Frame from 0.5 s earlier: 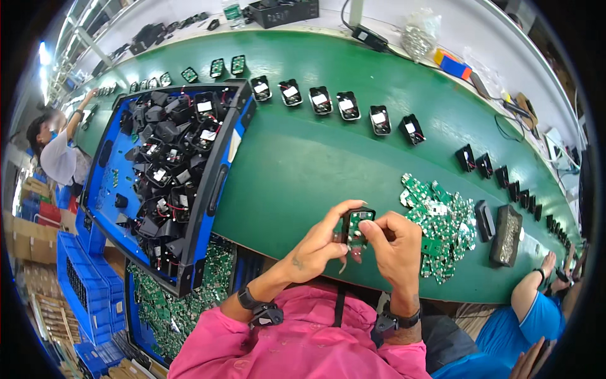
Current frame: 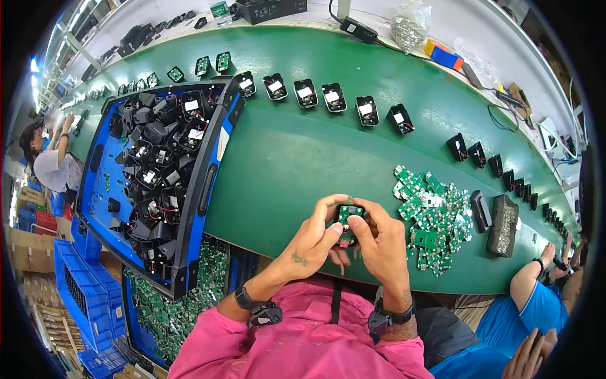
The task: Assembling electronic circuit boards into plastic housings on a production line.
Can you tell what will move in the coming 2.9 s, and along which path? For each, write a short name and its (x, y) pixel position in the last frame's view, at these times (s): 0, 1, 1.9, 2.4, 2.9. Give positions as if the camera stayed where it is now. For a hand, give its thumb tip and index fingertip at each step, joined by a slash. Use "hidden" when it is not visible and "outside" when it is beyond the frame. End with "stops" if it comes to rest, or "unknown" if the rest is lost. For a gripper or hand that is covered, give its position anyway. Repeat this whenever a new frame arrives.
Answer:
black housing with green circuit board: (348, 224) (318, 136) (219, 59) stops
black housing with white label: (245, 84) (245, 84) (264, 63) (276, 52) (181, 112)
left hand: (338, 226)/(344, 198) (295, 187)/(289, 157) (302, 195)/(296, 176) (306, 193)/(300, 176) (283, 120)/(262, 93)
right hand: (350, 218)/(356, 210) (326, 135)/(329, 124) (249, 78)/(261, 79) (279, 53)/(286, 54) (194, 102)/(204, 104)

